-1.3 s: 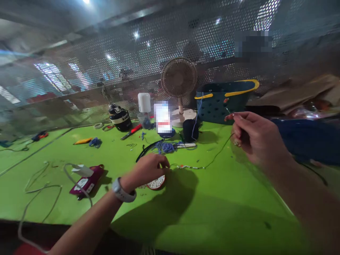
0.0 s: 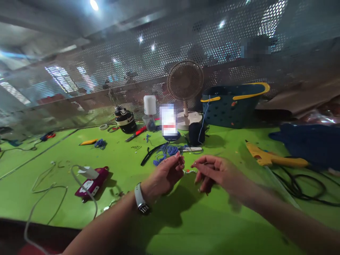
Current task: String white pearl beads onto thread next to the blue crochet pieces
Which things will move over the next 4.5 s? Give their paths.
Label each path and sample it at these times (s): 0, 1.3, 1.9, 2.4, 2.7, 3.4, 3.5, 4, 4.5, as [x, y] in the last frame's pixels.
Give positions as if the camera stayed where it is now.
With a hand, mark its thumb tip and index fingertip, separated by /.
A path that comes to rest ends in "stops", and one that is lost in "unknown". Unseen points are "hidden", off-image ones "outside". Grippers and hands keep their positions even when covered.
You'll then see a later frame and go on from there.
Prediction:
green thread with needle and pearl beads: [191, 171] [190, 169] [203, 173] [203, 174] [209, 172] [222, 171] [223, 171] [221, 162] [207, 166]
left hand: [181, 155]/[181, 159] [187, 164]/[186, 164] [193, 168]/[192, 171] [202, 174]/[199, 176] [207, 184]/[204, 184] [205, 191]/[210, 177] [205, 191]/[209, 174] [216, 178]/[217, 180] [206, 168]/[210, 175]
right hand: [195, 165]/[194, 168] [189, 169]/[186, 162] [202, 157]/[197, 150] [195, 160]/[197, 163] [209, 144]/[211, 150] [259, 124]/[258, 127] [261, 123]/[261, 126] [261, 115]/[256, 111] [211, 165]/[205, 164]

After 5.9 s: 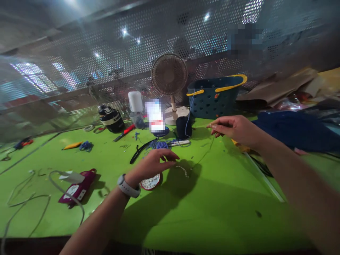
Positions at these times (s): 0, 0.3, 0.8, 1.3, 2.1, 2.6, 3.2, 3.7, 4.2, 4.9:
left hand: [177, 163]/[181, 160] [170, 163]/[174, 162] [167, 165]/[171, 166] [163, 161]/[168, 161] [166, 163]/[171, 163] [167, 166]/[174, 164] [166, 165]/[172, 163] [165, 162]/[168, 161] [164, 164]/[171, 161] [166, 163]/[172, 161]
right hand: [209, 127]/[208, 129] [208, 130]/[205, 131] [183, 157]/[180, 158] [176, 166]/[177, 166] [178, 163]/[177, 164] [178, 162]/[178, 164] [179, 163]/[177, 164] [175, 162]/[175, 163] stops

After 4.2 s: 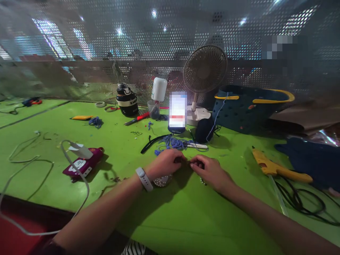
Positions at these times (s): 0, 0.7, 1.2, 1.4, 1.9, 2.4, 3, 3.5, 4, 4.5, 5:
green thread with needle and pearl beads: [202, 181] [202, 179] [202, 180] [201, 178] [199, 175] [197, 173] [188, 166] [190, 165] [193, 147] [185, 153] [182, 150]
left hand: [178, 163]/[186, 162] [179, 163]/[186, 163] [179, 162]/[185, 164] [181, 160]/[184, 162] [167, 171]/[166, 177] [187, 167]/[188, 169] [181, 152]/[178, 156] [171, 146]/[168, 149] [166, 140]/[162, 145] [176, 148]/[172, 152] [169, 142]/[171, 148]
right hand: [191, 165]/[190, 165] [193, 163]/[190, 164] [193, 165]/[191, 165] [193, 163]/[191, 165] [191, 162]/[192, 166] [192, 166]/[191, 168] [194, 170]/[190, 171] [212, 147]/[208, 148] [238, 134]/[233, 137] [201, 147]/[202, 150] [195, 144]/[197, 145]

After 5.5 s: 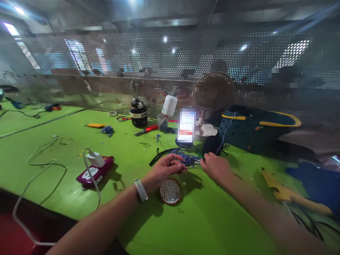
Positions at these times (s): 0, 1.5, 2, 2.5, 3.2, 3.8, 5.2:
green thread with needle and pearl beads: [192, 166] [201, 168] [202, 169] [195, 175] [193, 176] [204, 167] hidden
green-handled crochet hook: hidden [203, 163] [204, 164] [194, 171] [195, 167] [165, 162] [205, 182]
left hand: [183, 166]/[182, 161] [179, 159]/[179, 156] [180, 161]/[180, 157] [183, 165]/[180, 151] [184, 154]/[186, 161] [168, 151]/[169, 154] [212, 171]/[208, 172]
right hand: [202, 159]/[205, 162] [216, 167]/[214, 169] [216, 168]/[214, 170] [205, 179]/[203, 183] [205, 178]/[201, 180] [248, 150]/[246, 156] unknown

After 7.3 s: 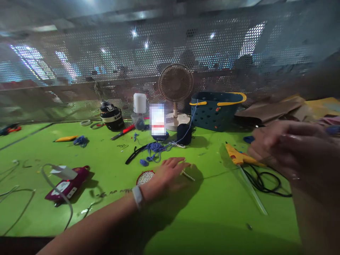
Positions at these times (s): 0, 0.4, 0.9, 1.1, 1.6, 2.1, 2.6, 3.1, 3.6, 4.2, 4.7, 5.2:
green thread with needle and pearl beads: [190, 176] [192, 176] [190, 175] [189, 175] [194, 175] [197, 178] [194, 177] [180, 175] [180, 175] [179, 171] [176, 170] [177, 170]
green-handled crochet hook: [178, 172] [179, 171] [178, 168] [178, 168] [183, 169] [187, 169] [183, 168] [176, 167] stops
left hand: [188, 184]/[189, 167] [167, 176]/[171, 177] [165, 168]/[170, 163] [149, 164]/[153, 159] [173, 171]/[180, 169] [178, 171]/[185, 170] [174, 173]/[181, 163] [145, 180]/[147, 178] [147, 178]/[146, 180] [166, 157]/[168, 158] [166, 162]/[169, 160] [167, 161]/[171, 163]
right hand: [280, 135]/[270, 142] [242, 150]/[236, 156] [216, 175]/[207, 176] [209, 171]/[197, 170] [199, 171]/[198, 171] [199, 168]/[196, 171] [197, 167]/[195, 171] [192, 200]/[177, 184] [180, 195]/[172, 190] [181, 161]/[181, 169] [176, 167]/[176, 174] [176, 169]/[176, 176]

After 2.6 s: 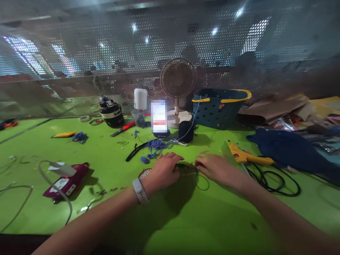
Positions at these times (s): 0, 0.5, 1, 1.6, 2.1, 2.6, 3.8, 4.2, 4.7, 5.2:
green thread with needle and pearl beads: [195, 175] [183, 174] [183, 174] [182, 170] [179, 168] stops
green-handled crochet hook: [184, 166] [177, 165] stops
left hand: [175, 171]/[183, 161] [146, 178]/[148, 176] [148, 176]/[147, 178] [168, 154]/[170, 156] [168, 160]/[171, 158] [169, 159]/[173, 161] [169, 161]/[170, 166] [169, 160]/[171, 168] [172, 161]/[172, 167] [173, 162]/[174, 168]
right hand: [200, 166]/[197, 169] [195, 199]/[179, 183] [183, 194]/[174, 189] [184, 159]/[183, 167] [178, 166]/[178, 172] [179, 168]/[178, 175] stops

